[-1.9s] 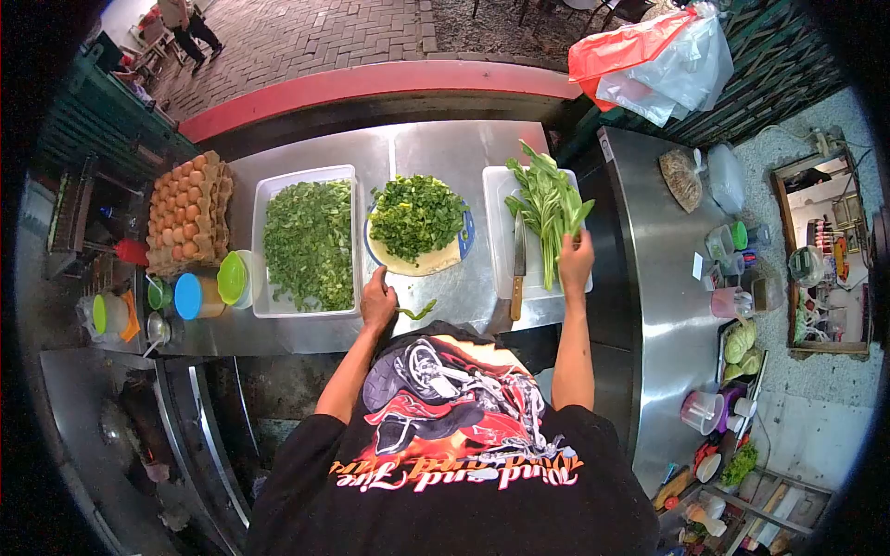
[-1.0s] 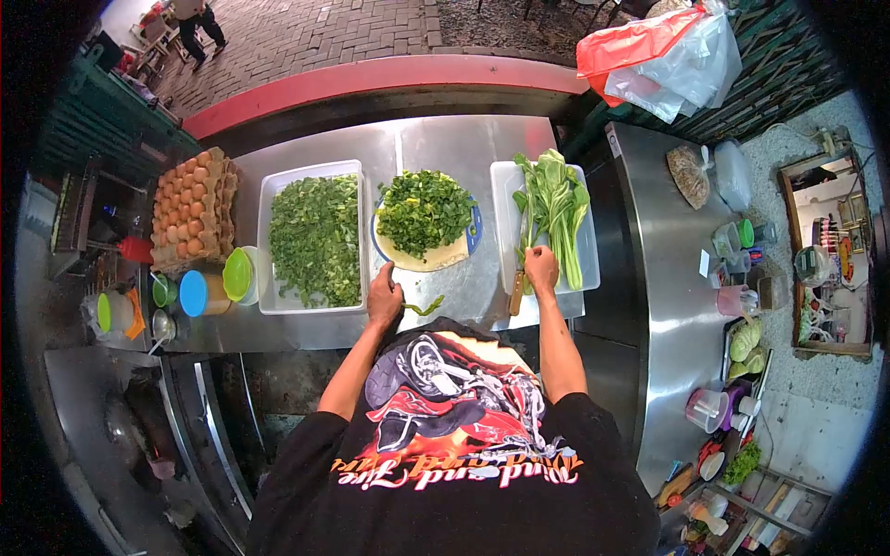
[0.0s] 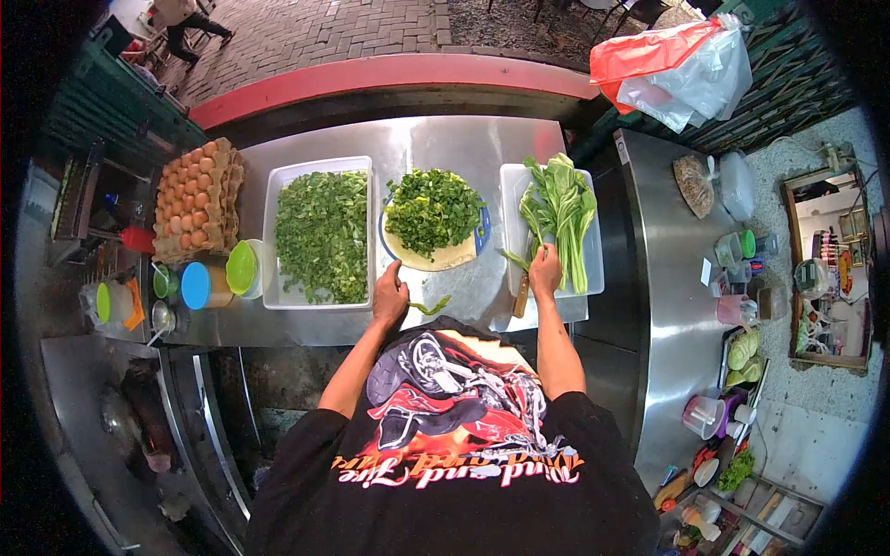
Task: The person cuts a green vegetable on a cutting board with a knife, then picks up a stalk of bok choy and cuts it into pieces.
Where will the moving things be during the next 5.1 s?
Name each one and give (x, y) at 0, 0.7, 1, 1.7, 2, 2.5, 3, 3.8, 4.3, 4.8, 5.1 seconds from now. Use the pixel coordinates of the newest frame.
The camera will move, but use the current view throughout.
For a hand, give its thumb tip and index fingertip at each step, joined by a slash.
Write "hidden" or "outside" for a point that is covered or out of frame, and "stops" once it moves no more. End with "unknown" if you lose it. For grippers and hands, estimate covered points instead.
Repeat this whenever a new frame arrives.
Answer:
kitchen knife with wooden handle: (527, 264) (527, 264) (527, 264) (527, 264) (527, 264) (527, 264) (527, 264) (527, 264) (527, 264) (533, 272) (562, 244)
slender bok choy stalk: hidden hidden hidden (566, 214) (531, 209) (455, 268) (422, 299) (405, 315) (421, 319) (448, 325) (453, 317)
leafy bok choy stalk: (520, 263) (519, 277) (519, 277) (519, 277) (519, 277) (519, 277) (519, 277) (519, 277) (519, 277) (534, 269) (548, 216)
left hand: (402, 283)/(399, 262) (402, 283)/(399, 262) (402, 283)/(399, 262) (403, 283)/(399, 261) (424, 279)/(414, 257) (449, 271)/(450, 266) (413, 275)/(423, 281) (394, 304)/(411, 303) (415, 290)/(426, 302) (449, 310)/(462, 310) (455, 307)/(467, 310)
right hand: (541, 246)/(543, 246) (546, 252)/(544, 249) (552, 253)/(549, 252) (580, 231)/(578, 224) (554, 245)/(552, 235) (485, 276)/(478, 269) (420, 324)/(422, 327) (421, 332)/(418, 327) (476, 315)/(480, 308) (536, 293)/(546, 282) (567, 260)/(551, 263)

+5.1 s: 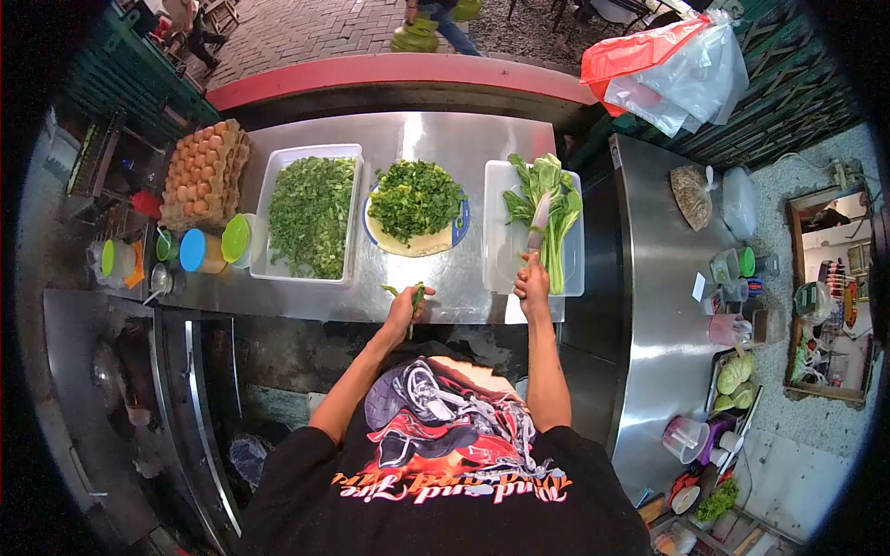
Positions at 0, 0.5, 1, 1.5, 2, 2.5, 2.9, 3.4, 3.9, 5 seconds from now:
kitchen knife with wooden handle: (535, 239) (525, 241) (408, 270) stops
slender bok choy stalk: (416, 299) (407, 281) (377, 249) (379, 241) (378, 244) stops
left hand: (418, 288)/(431, 293) (407, 266)/(412, 271) (378, 249)/(373, 249) stops
right hand: (538, 253)/(522, 256) (525, 261)/(514, 259) (426, 297)/(432, 293) (416, 291)/(424, 288) (414, 293)/(423, 290) (417, 288)/(424, 287) (416, 288)/(424, 286) (422, 296)/(430, 296) (423, 299)/(430, 297) (418, 293)/(425, 291)

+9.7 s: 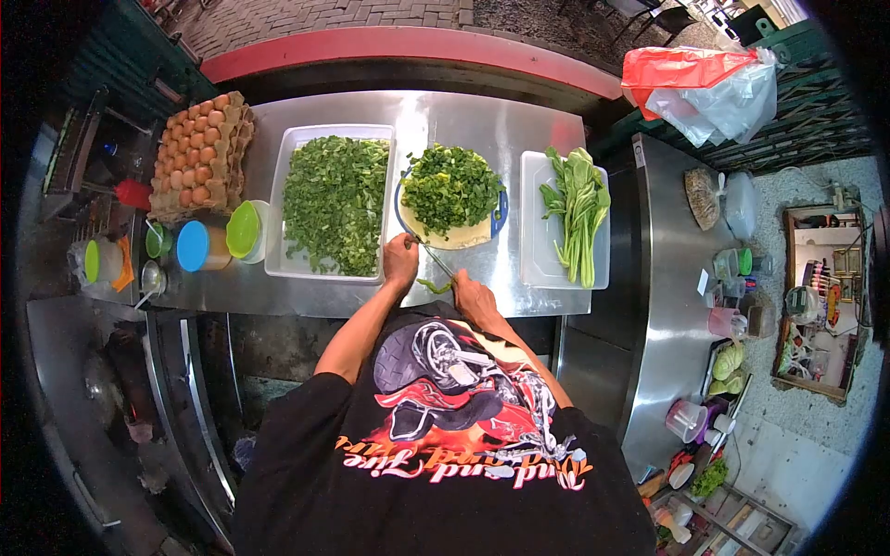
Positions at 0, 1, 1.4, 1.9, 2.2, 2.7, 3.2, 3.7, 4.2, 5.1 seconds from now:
kitchen knife with wooden handle: (441, 263) (439, 257) (440, 259) (441, 264) (442, 263) (440, 257) (447, 254) (450, 245) (473, 233) (458, 228)
right hand: (457, 284)/(463, 282) (459, 280)/(464, 278) (458, 279)/(465, 279) (456, 284)/(462, 281) (458, 284)/(464, 279) (456, 279)/(461, 275) (462, 275)/(469, 272) (465, 268)/(473, 269) (473, 259)/(477, 260) (479, 243)/(487, 240)

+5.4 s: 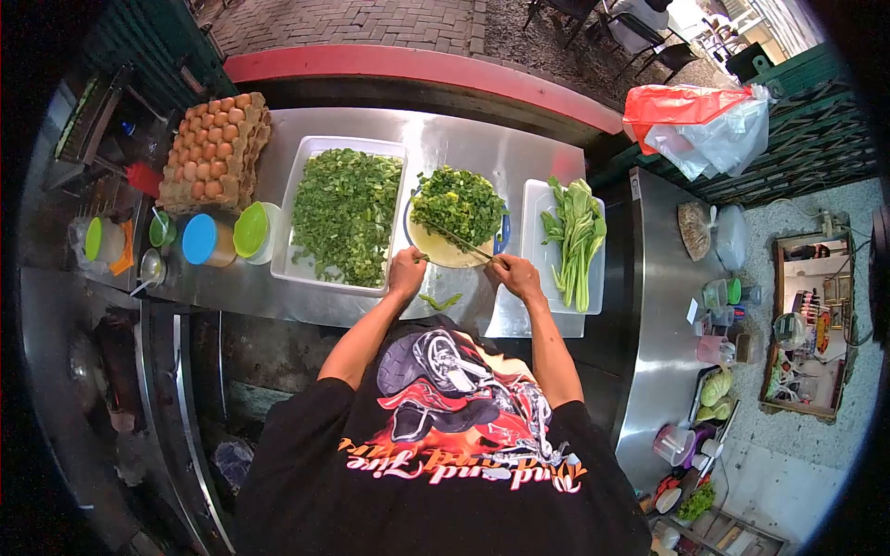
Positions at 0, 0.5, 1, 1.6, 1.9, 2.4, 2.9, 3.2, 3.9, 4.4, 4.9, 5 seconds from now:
kitchen knife with wooden handle: (467, 246) (486, 228) (490, 233) (447, 276) (449, 278) (439, 268) (454, 268) (451, 271) stops
right hand: (494, 264)/(496, 259) (498, 252)/(502, 253) (497, 256)/(501, 263) (462, 297)/(472, 300) (464, 302)/(474, 301) (452, 288)/(460, 287) (465, 289)/(474, 291) (460, 296)/(470, 297) stops

